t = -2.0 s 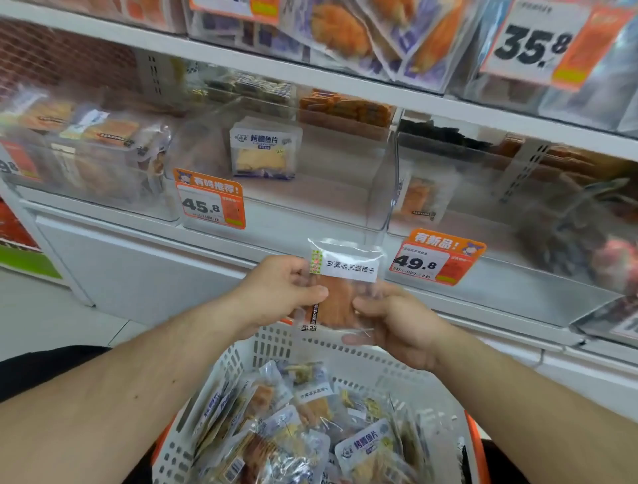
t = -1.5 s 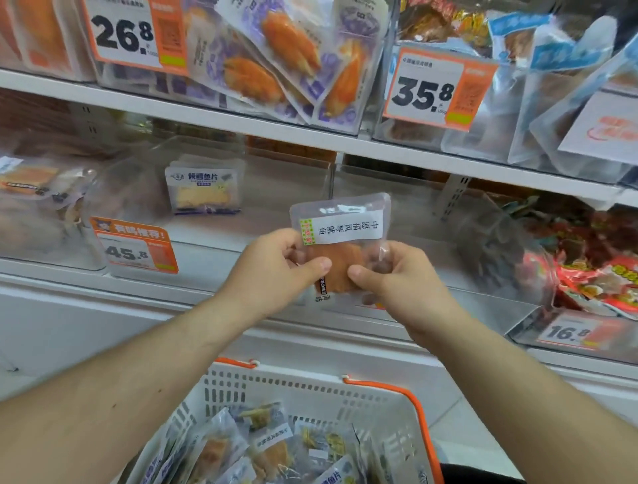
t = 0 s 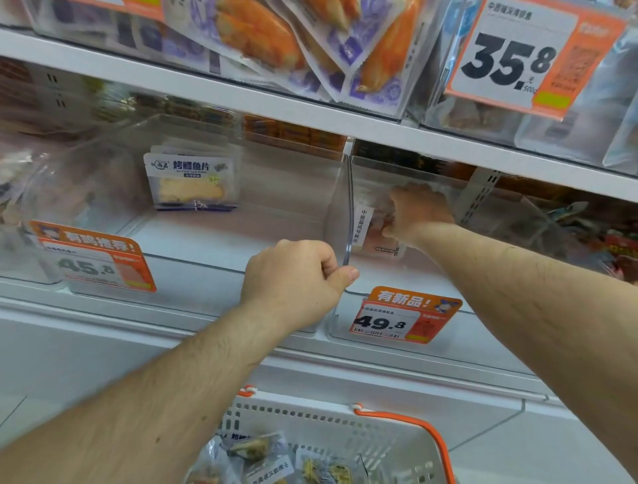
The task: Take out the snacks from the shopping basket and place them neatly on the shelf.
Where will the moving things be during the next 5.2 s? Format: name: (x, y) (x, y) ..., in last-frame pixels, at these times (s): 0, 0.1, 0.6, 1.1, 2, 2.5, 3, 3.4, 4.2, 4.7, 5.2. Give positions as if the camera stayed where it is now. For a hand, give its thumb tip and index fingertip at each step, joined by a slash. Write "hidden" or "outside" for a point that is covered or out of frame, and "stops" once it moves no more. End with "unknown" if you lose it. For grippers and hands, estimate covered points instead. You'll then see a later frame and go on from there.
clear packet of reddish-brown fish snack: (380, 230) (380, 230) (380, 229) (374, 241) (374, 241) (374, 241) (374, 241) (374, 241) (374, 241) hidden hidden
clear packet of orange-brown fish snack: (271, 473) (271, 473) (271, 473) (271, 473) outside (300, 472) (327, 407) (372, 360) (402, 237) (382, 241) (380, 240)
left hand: (353, 258)/(325, 279) (354, 258)/(324, 279) (352, 260)/(323, 281) (347, 290)/(337, 270) (253, 472)/(245, 464) (259, 460)/(250, 436) (300, 431)/(308, 412) (360, 385)/(357, 368) (353, 269)/(324, 285) stops
right hand: (386, 229)/(394, 206) (385, 230)/(393, 202) (384, 226)/(397, 194) (379, 236)/(386, 232) (283, 474)/outside (308, 461)/(305, 458) (336, 398)/(348, 399) (384, 375)/(371, 359) (411, 236)/(410, 230) (383, 233)/(381, 227) (384, 221)/(387, 204)

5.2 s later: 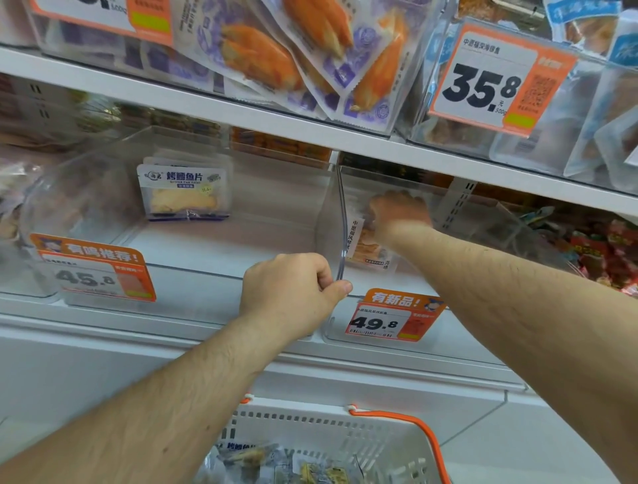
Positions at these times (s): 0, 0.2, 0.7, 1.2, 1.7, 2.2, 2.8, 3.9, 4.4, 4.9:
white and purple cod fillet packet: outside outside outside outside outside outside (202, 359) (173, 196) (174, 195) (172, 191)
left hand: (348, 271)/(319, 286) (349, 270)/(321, 286) (347, 306)/(334, 263) outside outside/(295, 483) (267, 442)/(261, 403) (210, 316)/(201, 317) (25, 185)/(43, 193) (40, 183)/(38, 187) (51, 186)/(48, 188)
right hand: (373, 227)/(375, 211) (371, 227)/(378, 206) (373, 273)/(379, 277) outside outside (334, 444)/(326, 453) (274, 315)/(297, 291) (201, 192)/(205, 195) (187, 198)/(197, 197) (179, 214)/(178, 200)

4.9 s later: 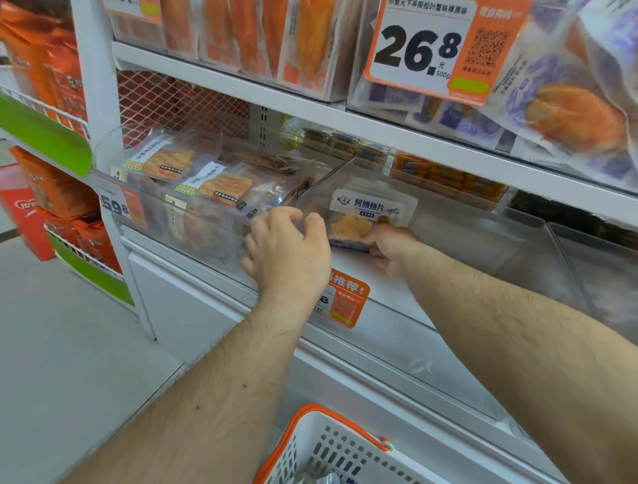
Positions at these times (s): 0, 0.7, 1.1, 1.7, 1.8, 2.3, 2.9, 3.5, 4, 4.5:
white and purple cod fillet packet: outside outside outside outside outside outside outside (470, 476) (433, 405) (409, 238)
left hand: (307, 212)/(297, 210) (307, 212)/(297, 211) (360, 224)/(338, 203) (448, 480)/(445, 481) outside outside outside (414, 448)/(411, 429) (396, 335)/(402, 330) (295, 219)/(288, 200)
right hand: (362, 241)/(366, 228) (365, 250)/(369, 238) (397, 241)/(390, 243) (492, 413)/(495, 421) (482, 451)/(477, 459) outside outside (492, 479)/(481, 476) (448, 357)/(440, 354) (439, 235)/(437, 240)

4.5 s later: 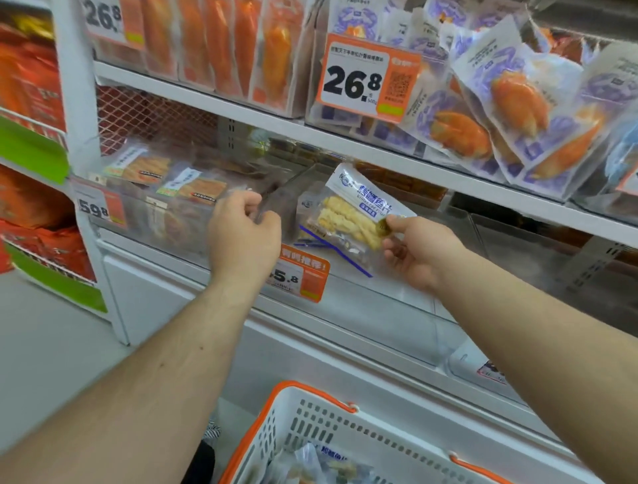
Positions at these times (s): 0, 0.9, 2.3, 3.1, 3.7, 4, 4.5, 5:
white and purple cod fillet packet: (354, 220) (324, 223) (323, 233) (322, 222) stops
left hand: (267, 212)/(261, 197) (280, 216)/(270, 201) (281, 215)/(269, 201) (288, 217)/(276, 204) (288, 216)/(276, 203) (289, 215)/(277, 202) stops
right hand: (382, 222)/(381, 226) (335, 225)/(342, 227) (333, 250)/(340, 248) (318, 235)/(355, 220) (319, 233)/(357, 224) (317, 235)/(345, 228) (322, 235)/(336, 227) (336, 232)/(349, 230)

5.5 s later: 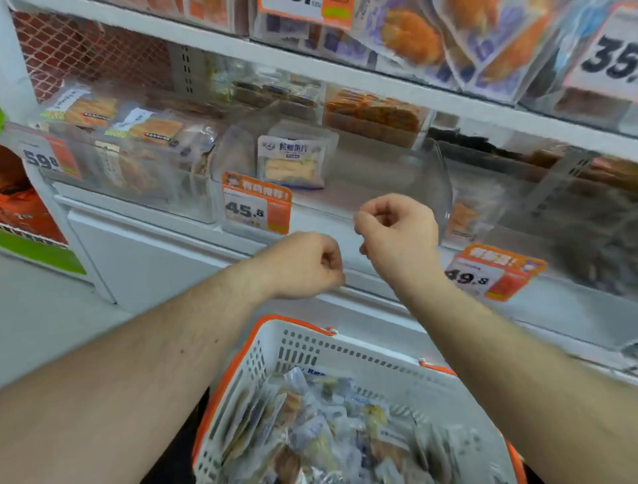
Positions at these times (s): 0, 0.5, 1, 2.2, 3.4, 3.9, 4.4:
clear packet of brown fish strips: (284, 465) (284, 465) (284, 483) (427, 293) (552, 205) (472, 221) (465, 222)
left hand: (342, 274)/(339, 274) (323, 363)/(318, 359) (329, 357)/(322, 355) (379, 295)/(393, 289) (454, 231)/(437, 227) (450, 233)/(423, 239) (451, 234)/(424, 239)
right hand: (360, 216)/(356, 222) (320, 413)/(334, 420) (301, 463)/(315, 458) (450, 296)/(458, 315) (563, 221)/(570, 223) (479, 220)/(482, 221) (477, 227)/(479, 226)

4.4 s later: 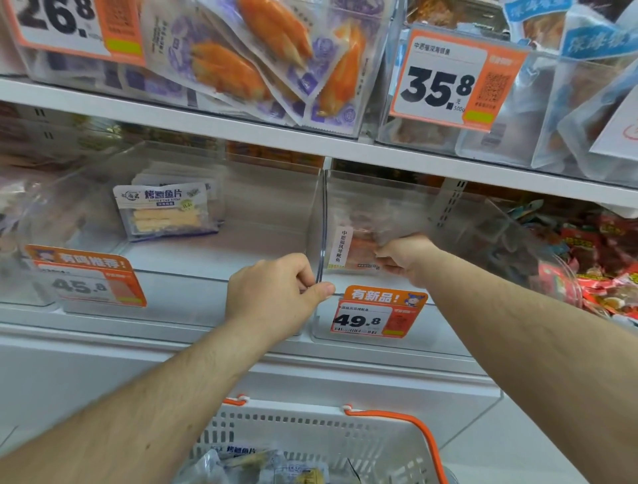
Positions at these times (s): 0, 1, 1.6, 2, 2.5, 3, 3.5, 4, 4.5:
clear packet of brown fish strips: (364, 250) (347, 260) (347, 260) (347, 260) (347, 260) (347, 260) (347, 260) hidden hidden
white and purple cod fillet packet: outside outside outside outside hidden hidden outside (97, 204) (107, 210)
left hand: (331, 276)/(303, 286) (321, 353)/(324, 337) (270, 469)/(276, 457) (261, 470)/(266, 451) (277, 478)/(254, 419) (214, 329)/(211, 329) (162, 259)/(159, 253) (25, 230)/(3, 196) (52, 232)/(19, 206)
right hand: (376, 253)/(377, 251) (349, 255)/(344, 259) outside outside (288, 419)/(287, 424) (284, 337)/(310, 342) (225, 282)/(229, 283) (207, 215)/(210, 212) (185, 219)/(199, 218)

